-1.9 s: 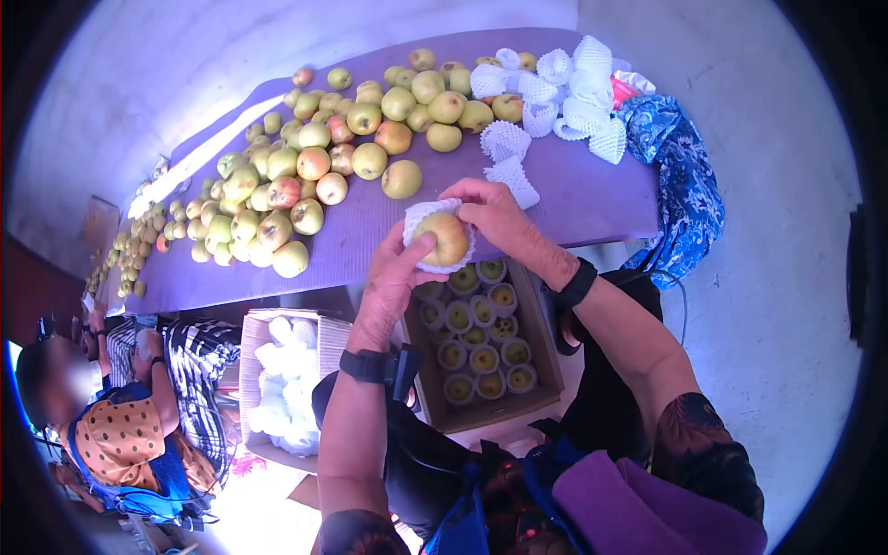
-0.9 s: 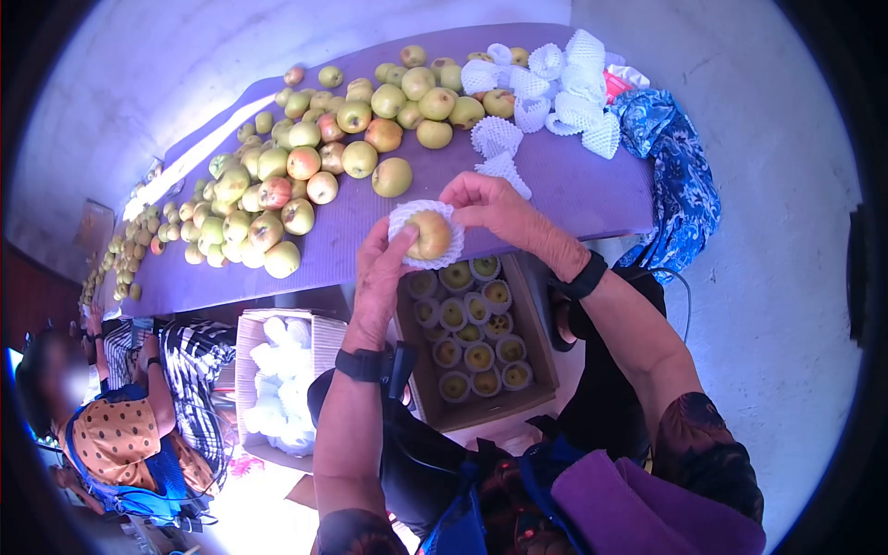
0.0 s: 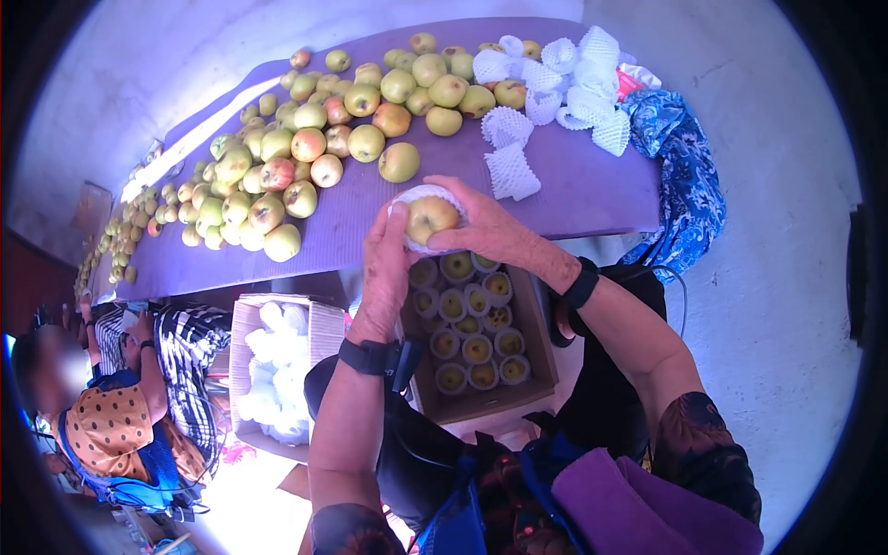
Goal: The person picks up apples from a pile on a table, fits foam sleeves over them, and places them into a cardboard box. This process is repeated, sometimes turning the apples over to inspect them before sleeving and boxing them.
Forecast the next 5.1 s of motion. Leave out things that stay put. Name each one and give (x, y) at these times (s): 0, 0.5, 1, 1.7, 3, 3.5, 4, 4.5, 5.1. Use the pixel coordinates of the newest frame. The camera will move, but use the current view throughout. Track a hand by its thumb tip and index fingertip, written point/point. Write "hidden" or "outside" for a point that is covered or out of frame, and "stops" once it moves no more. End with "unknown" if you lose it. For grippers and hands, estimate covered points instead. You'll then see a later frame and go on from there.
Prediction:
yellow apple with faint blush: (431, 219) (420, 221) (427, 225) (438, 334) (438, 334) stops
white foam sleeve: (429, 219) (419, 221) (427, 225) (438, 334) (438, 334) stops
left hand: (396, 203)/(413, 197) (379, 206)/(408, 204) (365, 214)/(386, 209) (320, 239)/(339, 227) (385, 276)/(381, 260) (396, 284)/(392, 268) (406, 286)/(398, 270) (415, 288)/(406, 269) (415, 283)/(403, 268)
right hand: (433, 245)/(427, 182) (416, 240)/(412, 192) (418, 238)/(414, 203) (431, 340)/(434, 325) (429, 335)/(444, 327) (428, 335)/(451, 324) (435, 328)/(444, 329) stops

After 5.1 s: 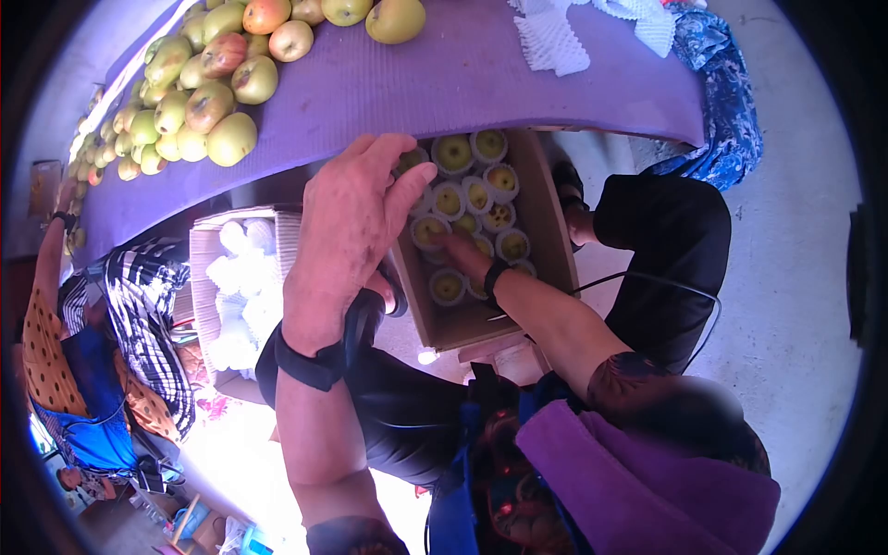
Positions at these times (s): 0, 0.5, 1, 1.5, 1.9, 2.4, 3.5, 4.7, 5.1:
yellow-green apple with dark spot: (395, 19) (395, 19) (395, 19) (395, 19) (395, 19) (395, 19) (427, 10) (450, 72) (458, 118)
white foam sleeve: (552, 43) (552, 43) (552, 43) (531, 39) (417, 89) (437, 126) (359, 90) (414, 77) (457, 123)
left hand: (424, 170)/(404, 149) (408, 132)/(388, 115) (443, 127)/(427, 109) (441, 115)/(425, 93) (407, 80)/(371, 51) (423, 118)/(396, 110) (333, 94)/(310, 89) (395, 73)/(401, 79) (479, 114)/(448, 101)
right hand: (433, 234)/(436, 228) (441, 265)/(448, 266) (554, 110)/(556, 76) (558, 67)/(563, 48) (490, 114)/(474, 101) (445, 123)/(443, 102) (431, 5)/outside (465, 81)/(456, 45) (478, 141)/(443, 81)

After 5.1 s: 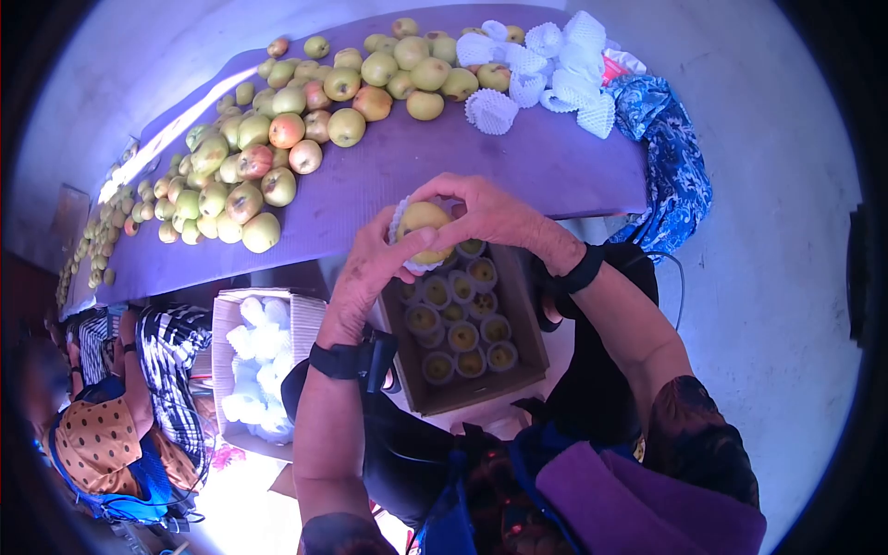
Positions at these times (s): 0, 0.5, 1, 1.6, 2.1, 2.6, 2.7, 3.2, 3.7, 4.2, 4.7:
yellow-green apple with dark spot: (423, 230) (410, 216) (412, 222) (405, 220) (426, 222) (433, 225) (432, 225) (423, 234) (456, 322) stops
white foam sleeve: (422, 234) (410, 217) (413, 222) (405, 220) (426, 222) (433, 224) (432, 225) (423, 232) (456, 322) stops
left hand: (431, 230)/(418, 216) (388, 203)/(403, 194) (391, 207)/(411, 200) (407, 206)/(386, 202) (389, 204)/(397, 217) (400, 208)/(394, 205) (396, 205)/(390, 208) (410, 221)/(415, 223) (379, 224)/(380, 223) (387, 253)/(376, 238) (405, 260)/(392, 241)
right hand: (434, 247)/(412, 205) (443, 189)/(425, 176) (441, 201)/(420, 185) (433, 222)/(418, 190) (424, 240)/(421, 187) (432, 242)/(421, 198) (432, 243)/(422, 199) (420, 258)/(414, 210) (448, 333)/(450, 308) (454, 322)/(467, 304) (448, 322)/(460, 299)

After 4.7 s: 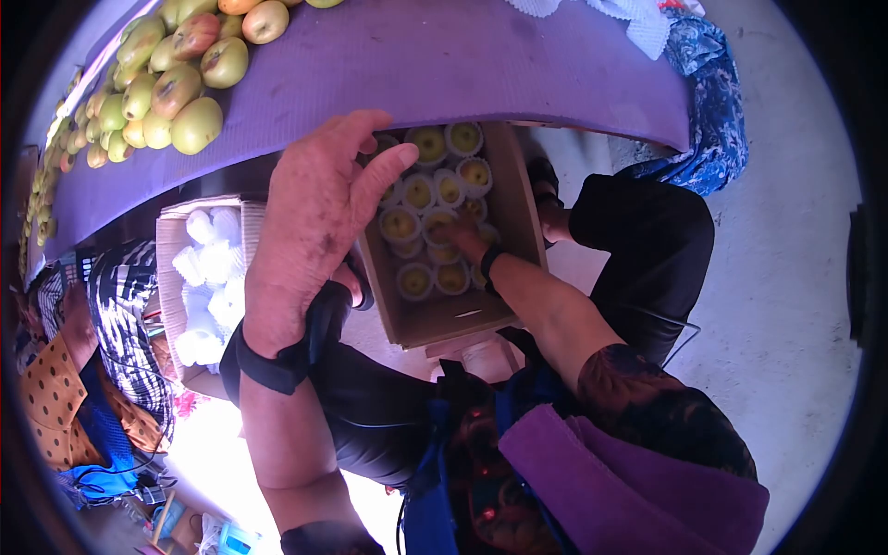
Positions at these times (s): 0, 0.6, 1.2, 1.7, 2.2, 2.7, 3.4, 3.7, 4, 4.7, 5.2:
white foam sleeve: outside outside outside outside outside outside (431, 57) (429, 62) (430, 104) (390, 85) (390, 85)
left hand: (410, 152)/(386, 124) (410, 131)/(384, 111) (401, 97)/(377, 80) (405, 55)/(393, 47) (433, 68)/(414, 78) (394, 59)/(378, 15) (411, 51)/(405, 30) (403, 54)/(394, 31) (402, 84)/(392, 61) (359, 63)/(344, 45) (366, 65)/(346, 54)
right hand: (432, 232)/(445, 205) (436, 234)/(449, 203) (468, 218)/(466, 216) (447, 158)/(424, 136) (528, 29)/(522, 4) outside (464, 10)/(461, 4) (462, 51)/(448, 18) (444, 74)/(435, 54) outside outside

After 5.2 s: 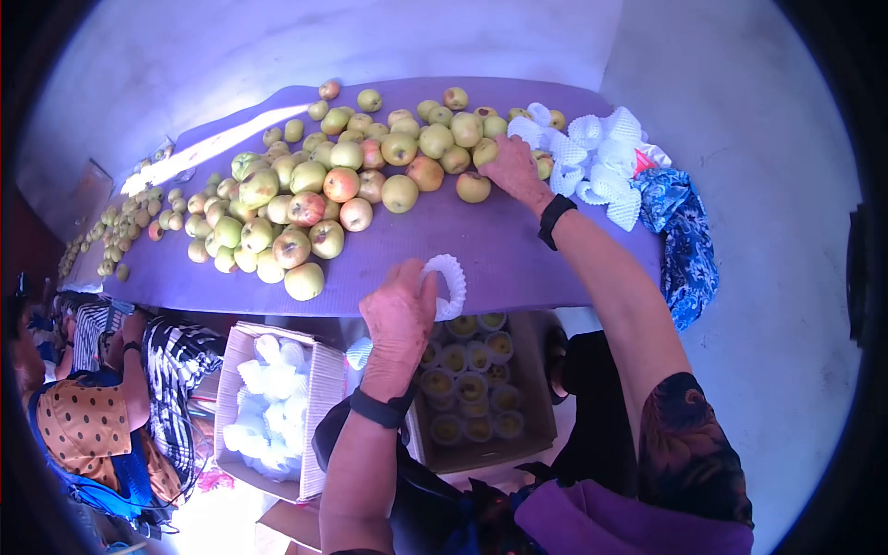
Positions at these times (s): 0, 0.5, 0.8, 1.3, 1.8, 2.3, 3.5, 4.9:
yellow apple with red patch: (488, 154) (501, 175) (500, 176) (488, 202) (497, 211) (472, 254) (468, 285) (470, 280)
white foam sleeve: (443, 287) (451, 292) (456, 290) (454, 291) (452, 285) (446, 282) (460, 286) (469, 281)
left hand: (431, 278)/(420, 269) (441, 277)/(429, 272) (444, 277)/(434, 273) (443, 278)/(433, 273) (442, 274)/(432, 265) (433, 274)/(416, 271) (437, 259)/(438, 262) (471, 283)/(454, 264)
right hand: (482, 171)/(498, 149) (499, 194)/(507, 165) (493, 195)/(507, 158) (491, 222)/(496, 174) (501, 236)/(500, 190) (486, 280)/(468, 230) (481, 295)/(467, 272) (502, 279)/(481, 250)

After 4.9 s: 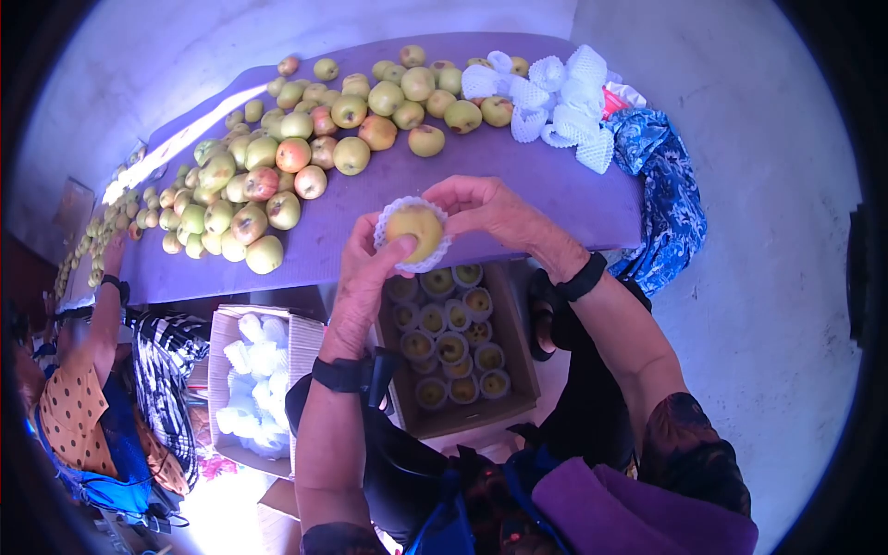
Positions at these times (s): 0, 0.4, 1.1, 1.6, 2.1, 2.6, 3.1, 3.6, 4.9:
yellow apple with red patch: (413, 233) (404, 230) (415, 232) (413, 233) (415, 245) (438, 225) (469, 311) (478, 340) (481, 333)
white foam sleeve: (413, 234) (404, 231) (415, 232) (413, 233) (415, 245) (438, 225) (469, 312) (478, 340) (481, 333)
left hand: (409, 235)/(398, 218) (410, 231)/(386, 220) (382, 223)/(388, 226) (376, 225)/(374, 228) (392, 227)/(388, 224) (398, 238)/(378, 215) (330, 248)/(359, 223) (333, 256)/(350, 243) (424, 261)/(414, 247)
right hand: (447, 229)/(425, 200) (436, 231)/(426, 202) (425, 235)/(418, 209) (418, 235)/(412, 216) (419, 249)/(408, 226) (442, 229)/(435, 195) (469, 313)/(471, 301) (475, 335)/(477, 334) (470, 350)/(476, 330)

